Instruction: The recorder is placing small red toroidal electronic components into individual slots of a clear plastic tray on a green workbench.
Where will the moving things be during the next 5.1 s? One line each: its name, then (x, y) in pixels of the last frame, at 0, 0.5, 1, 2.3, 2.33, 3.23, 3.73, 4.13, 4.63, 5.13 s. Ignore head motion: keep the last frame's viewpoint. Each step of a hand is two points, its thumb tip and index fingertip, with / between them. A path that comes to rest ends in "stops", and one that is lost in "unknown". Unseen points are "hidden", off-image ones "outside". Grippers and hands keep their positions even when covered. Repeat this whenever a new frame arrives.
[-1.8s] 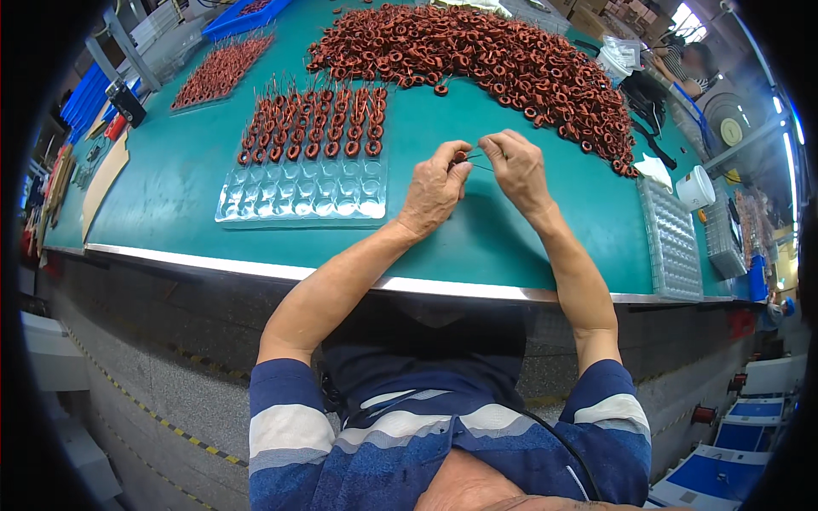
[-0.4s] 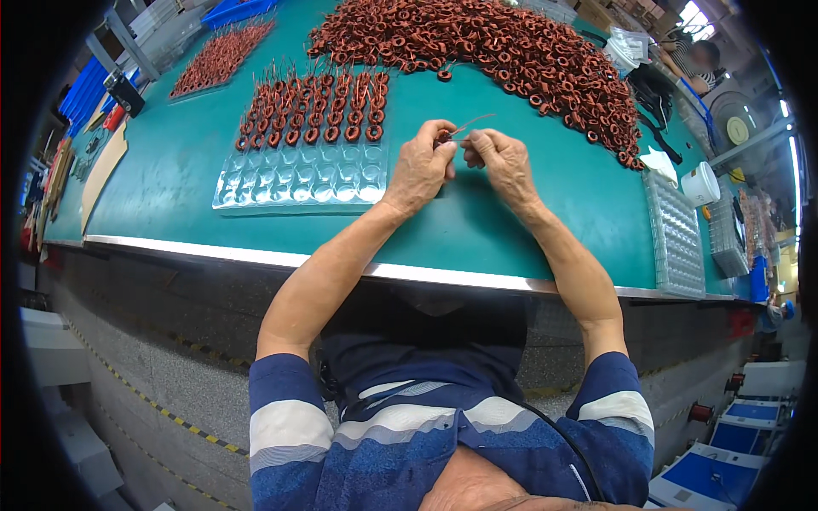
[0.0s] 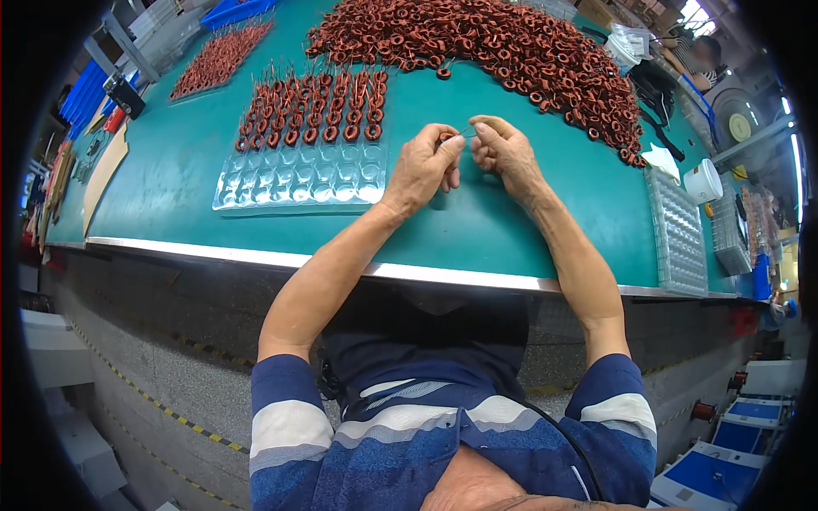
red toroidal coil with wire leads: (442, 138) (439, 134) (450, 140) (460, 135) (460, 134) (453, 140) (443, 138) (466, 137) (373, 148) (372, 149)
left hand: (461, 137)/(461, 139) (456, 133)/(460, 136) (457, 139)/(450, 131) (462, 134)/(468, 126) (461, 134)/(467, 125) (460, 140)/(466, 143) (455, 136)/(460, 138) (473, 156)/(474, 149) (485, 187)/(489, 178) (492, 185)/(497, 185)
right hand: (481, 121)/(471, 134) (478, 127)/(473, 131) (469, 129)/(467, 150) (483, 124)/(483, 138) (482, 124)/(480, 136) (487, 118)/(476, 132) (497, 114)/(484, 127) (488, 120)/(484, 120) (374, 125)/(377, 124) (447, 83)/(449, 66)

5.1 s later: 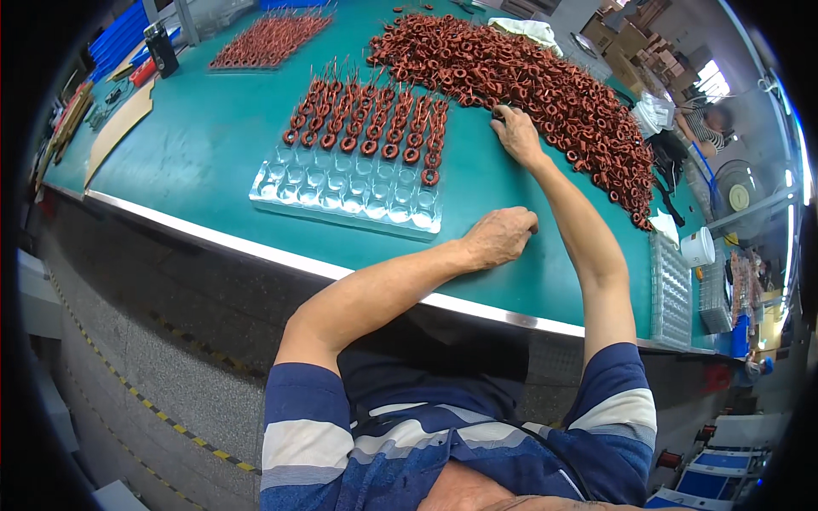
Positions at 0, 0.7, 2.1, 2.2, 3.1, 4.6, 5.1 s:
red toroidal coil with wire leads: (497, 116) (525, 187) (515, 195) (517, 198) (513, 184) (515, 186) (501, 179)
left hand: (527, 231)/(530, 231) (516, 209)/(519, 198) (529, 200)/(521, 192) (529, 205)/(525, 190) (518, 181)/(518, 183) (527, 185)/(528, 192) (508, 179)/(503, 178)
right hand: (492, 123)/(497, 107) (528, 179)/(534, 171) (532, 184)/(523, 188) (529, 186)/(520, 192) (535, 180)/(526, 184) (548, 178)/(539, 185) (527, 181)/(516, 196)

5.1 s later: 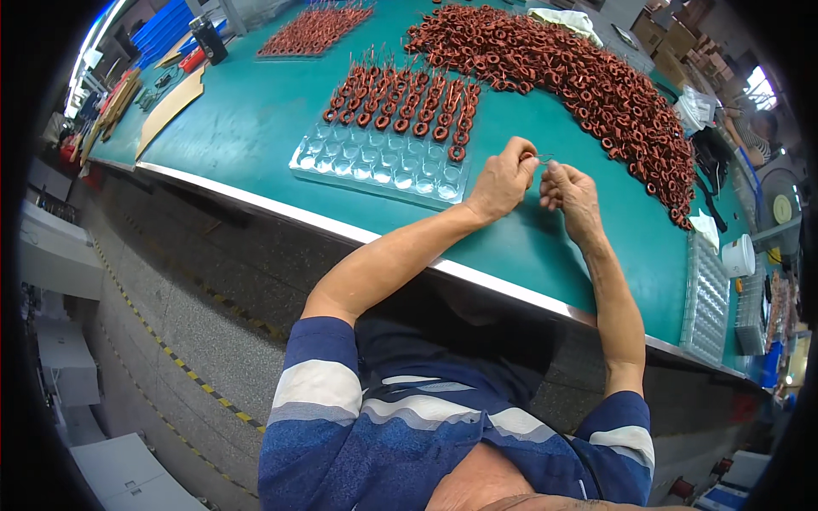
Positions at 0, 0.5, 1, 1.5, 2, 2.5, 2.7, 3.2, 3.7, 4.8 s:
red toroidal coil with wire leads: (527, 158) (542, 184) (527, 185) (532, 167) (526, 174) stops
left hand: (534, 159)/(530, 158) (537, 195)/(543, 177) (529, 193)/(524, 176) (521, 157)/(529, 156) (522, 162)/(527, 166) (524, 170)/(524, 172) (530, 172)/(529, 174) stops
right hand: (554, 162)/(545, 178) (546, 176)/(546, 188) (534, 179)/(534, 185) (542, 159)/(536, 166) (536, 157)/(524, 160) (614, 254)/(619, 241) (681, 334)/(696, 316) (684, 353)/(696, 336) (688, 358)/(705, 355) (674, 351)/(693, 345)

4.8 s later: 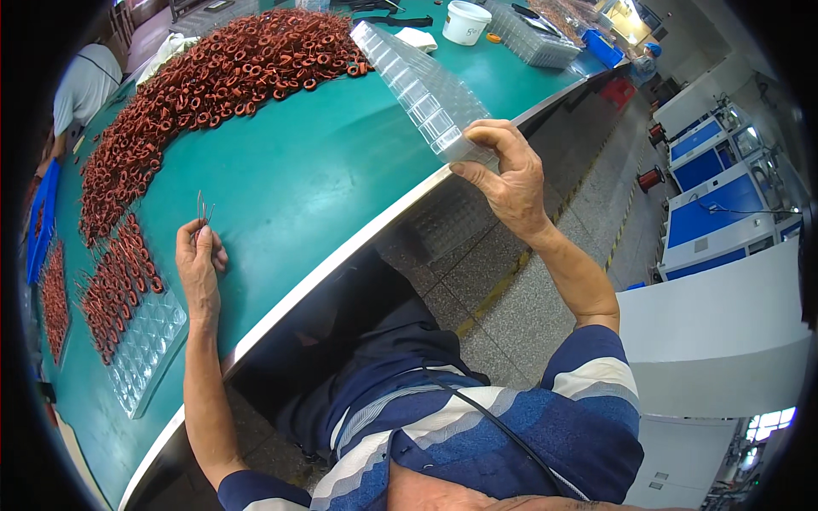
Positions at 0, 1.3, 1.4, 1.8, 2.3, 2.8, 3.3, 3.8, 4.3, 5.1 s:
red toroidal coil with wire leads: (202, 230) (198, 229) (198, 228) (203, 220) (199, 231) (148, 295) (155, 297) (148, 300) stops
red toroidal coil with wire leads: hidden hidden hidden hidden hidden hidden hidden (270, 69) (222, 158) (213, 220)
left hand: (205, 224)/(208, 221) (199, 223)/(212, 215) (200, 222)/(213, 213) (204, 218)/(216, 210) (206, 219)/(210, 206) (144, 289)/(142, 286) (155, 288)/(152, 288) (139, 293)/(132, 285) (224, 173)/(215, 161) (205, 192)/(218, 191)
right hand: (453, 167)/(465, 138) (200, 205)/(210, 206) (201, 202)/(210, 205) (211, 188)/(215, 197) (217, 180)/(219, 172) (228, 168)/(231, 168) (258, 76)/(262, 49) (263, 75)/(264, 71) (226, 142)/(225, 144) (222, 219)/(205, 203)

